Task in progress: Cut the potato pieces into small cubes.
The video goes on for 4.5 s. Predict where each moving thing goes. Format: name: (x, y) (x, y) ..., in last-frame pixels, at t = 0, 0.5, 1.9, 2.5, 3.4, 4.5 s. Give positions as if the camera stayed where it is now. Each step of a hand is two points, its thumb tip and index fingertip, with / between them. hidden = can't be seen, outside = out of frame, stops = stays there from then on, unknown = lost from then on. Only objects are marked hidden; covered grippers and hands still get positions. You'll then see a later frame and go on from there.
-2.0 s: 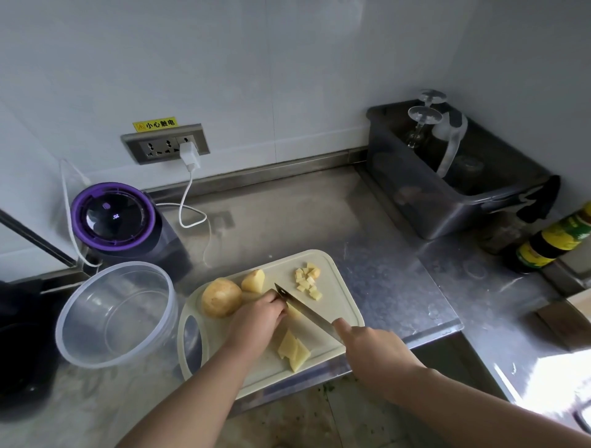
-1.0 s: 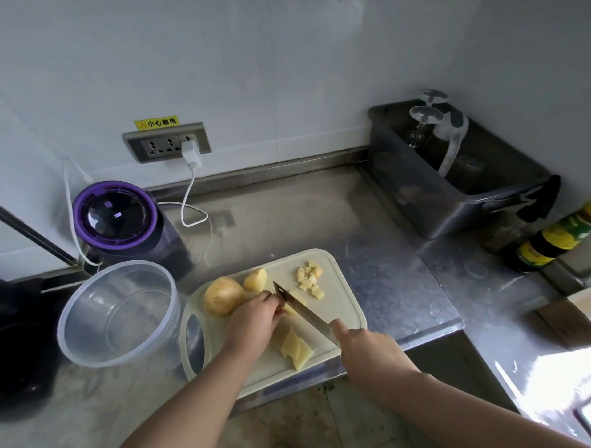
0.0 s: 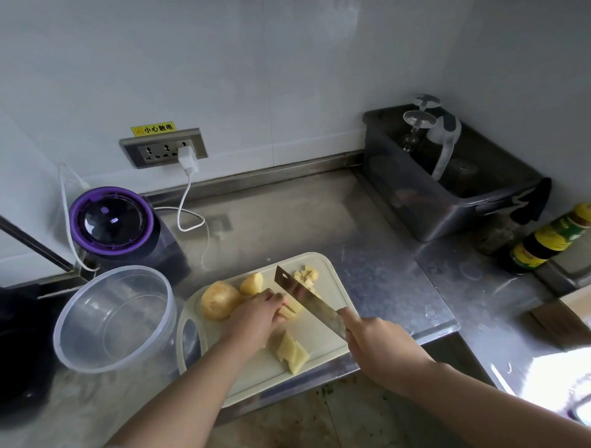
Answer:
steel kitchen knife: (314, 304) (330, 301) (337, 324) (337, 323) (318, 316) (313, 321)
peeled potato slice: (289, 309) (293, 305) (316, 312) (291, 300) (293, 310) (291, 311)
left hand: (285, 309)/(286, 292) (285, 314)/(283, 307) (315, 314)/(310, 309) (282, 298)/(290, 283) (295, 309)/(286, 304) (291, 311)/(284, 308)
right hand: (349, 329)/(335, 311) (362, 323)/(356, 318) (389, 362)/(361, 337) (392, 345)/(369, 336) (364, 346)/(341, 326) (360, 351)/(335, 329)

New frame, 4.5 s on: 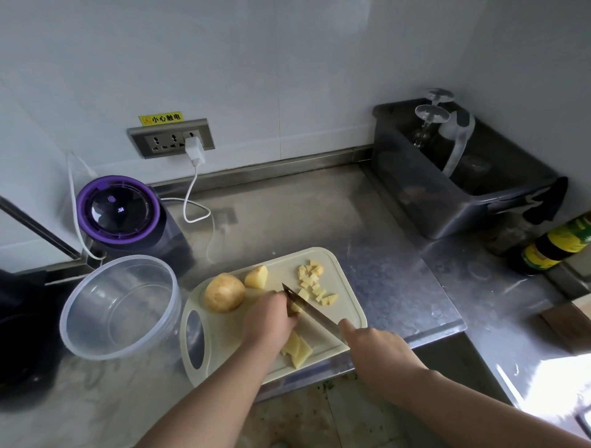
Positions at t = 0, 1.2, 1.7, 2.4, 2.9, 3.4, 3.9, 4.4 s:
steel kitchen knife: (318, 316) (334, 305) (336, 305) (343, 306) (340, 302) (326, 322) (325, 323) (311, 314)
stacked potato slices: (297, 349) (297, 348) (300, 349) (305, 360) (300, 336) (294, 327) (296, 328) (284, 305)
left hand: (295, 305)/(288, 302) (290, 336)/(285, 314) (286, 344)/(283, 317) (297, 340)/(317, 339) (290, 329)/(301, 325) (290, 333)/(296, 307) (306, 336)/(283, 308) (277, 312)/(271, 300)
right hand: (364, 348)/(339, 325) (369, 331)/(360, 318) (375, 332)/(365, 318) (380, 331)/(371, 320) (376, 326)/(370, 321) (365, 345)/(353, 334) (361, 349)/(351, 338) (341, 352)/(328, 323)

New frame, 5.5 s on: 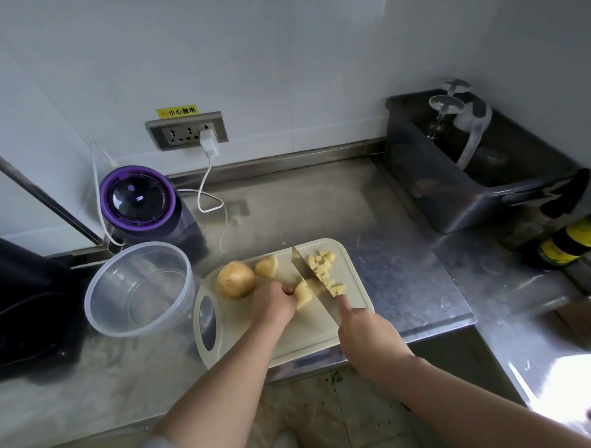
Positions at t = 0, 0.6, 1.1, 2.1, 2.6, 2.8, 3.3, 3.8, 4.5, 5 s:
steel kitchen knife: (318, 286) (309, 296) (313, 297) (312, 304) (308, 309) (305, 307) (311, 303) (333, 286) (334, 292) (340, 290)
stacked potato slices: (302, 295) (301, 296) (301, 295) (299, 297) (299, 299) (299, 298) (297, 299) (299, 293) (301, 296) (311, 309)
left hand: (293, 294)/(295, 301) (293, 294)/(294, 295) (291, 292)/(292, 294) (290, 296)/(293, 299) (289, 299)/(292, 304) (291, 297)/(292, 302) (289, 298)/(292, 302) (300, 300)/(289, 287) (293, 287)/(295, 302) (304, 306)/(306, 313)
right hand: (355, 325)/(338, 290) (350, 341)/(329, 304) (349, 347)/(331, 315) (343, 350)/(328, 314) (349, 352)/(328, 326) (347, 354)/(326, 322) (347, 349)/(328, 315) (360, 321)/(352, 288) (365, 327)/(353, 302) (370, 327)/(360, 302)

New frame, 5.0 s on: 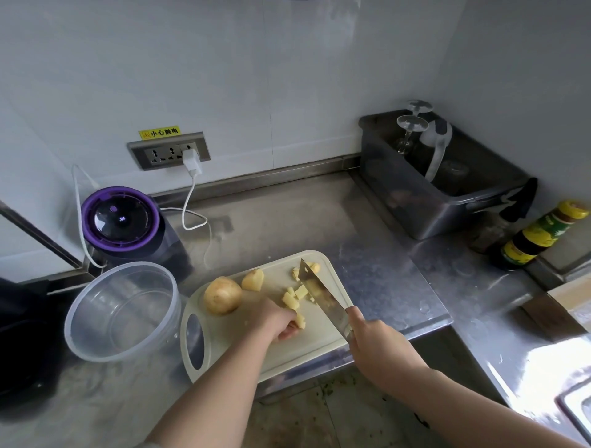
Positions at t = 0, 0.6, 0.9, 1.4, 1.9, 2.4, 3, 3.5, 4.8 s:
steel kitchen knife: (326, 299) (333, 308) (338, 311) (340, 315) (336, 323) (335, 328) (332, 331) (333, 333) (340, 315)
stacked potato slices: (298, 320) (301, 318) (303, 320) (308, 318) (312, 322) (311, 320) (307, 320) (306, 320) (291, 304)
left hand: (292, 318)/(294, 324) (289, 311)/(293, 319) (289, 318)/(292, 306) (305, 322)/(300, 316) (312, 321)/(303, 314) (309, 319)/(303, 315) (305, 318)/(300, 314) (306, 316)/(301, 310) (291, 305)/(291, 293)
right hand: (356, 333)/(345, 310) (364, 338)/(355, 321) (374, 342)/(362, 329) (373, 344)/(361, 327) (381, 357)/(362, 338) (379, 363)/(358, 344) (380, 361)/(356, 340) (378, 368)/(355, 342) (387, 320)/(374, 319)

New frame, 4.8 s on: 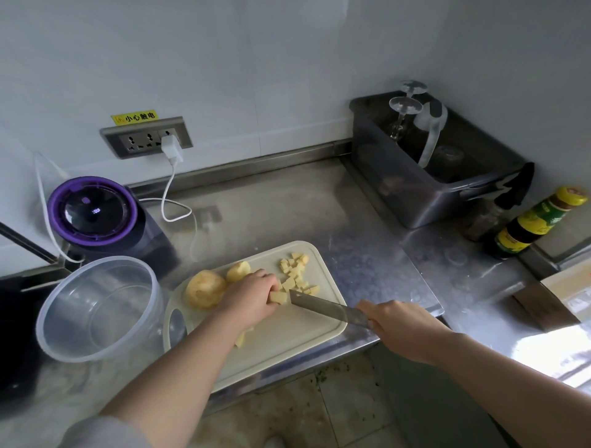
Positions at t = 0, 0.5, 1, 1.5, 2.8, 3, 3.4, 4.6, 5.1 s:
steel kitchen knife: (328, 309) (327, 310) (306, 321) (298, 321) (308, 316) (295, 297) (285, 289) (310, 301) (298, 311)
stacked potato slices: (278, 297) (279, 309) (282, 315) (279, 317) (306, 300) hidden hidden hidden hidden
peeled potato wedge: (242, 337) (242, 337) (242, 337) (242, 337) (242, 337) (242, 337) (232, 330) (274, 320) (273, 317)
left hand: (278, 299)/(277, 286) (278, 309)/(274, 299) (278, 322)/(273, 313) (277, 318)/(273, 312) (243, 299)/(253, 290) (227, 312)/(239, 296) (244, 332)/(249, 312) (273, 312)/(268, 309) (283, 321)/(273, 305)
right hand: (375, 313)/(362, 312) (363, 319)/(359, 323) (349, 353)/(329, 339) (347, 358)/(325, 344) (355, 312)/(334, 306) (334, 289)/(316, 283) (317, 287)/(309, 284) (347, 320)/(336, 307) (341, 334)/(326, 323)

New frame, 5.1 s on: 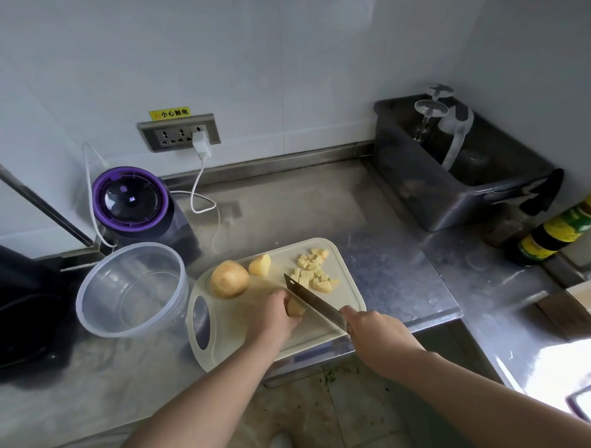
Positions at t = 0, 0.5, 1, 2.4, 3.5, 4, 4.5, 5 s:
steel kitchen knife: (318, 304) (314, 307) (310, 307) (311, 315) (335, 293) (335, 295) (337, 301) (347, 298)
peeled potato wedge: (295, 307) (297, 310) (297, 310) (295, 314) (298, 311) (299, 311) (302, 314) (314, 306)
left hand: (301, 313)/(292, 298) (291, 310)/(289, 306) (293, 310)/(292, 308) (294, 314)/(288, 308) (289, 305)/(303, 288) (297, 312)/(295, 296) (301, 320)/(307, 298) (313, 301)/(307, 299)
right hand: (360, 328)/(345, 318) (353, 332)/(340, 322) (363, 335)/(338, 320) (360, 342)/(336, 327) (367, 316)/(360, 306) (365, 317)/(358, 306) (367, 321)/(363, 314) (377, 317)/(370, 310)

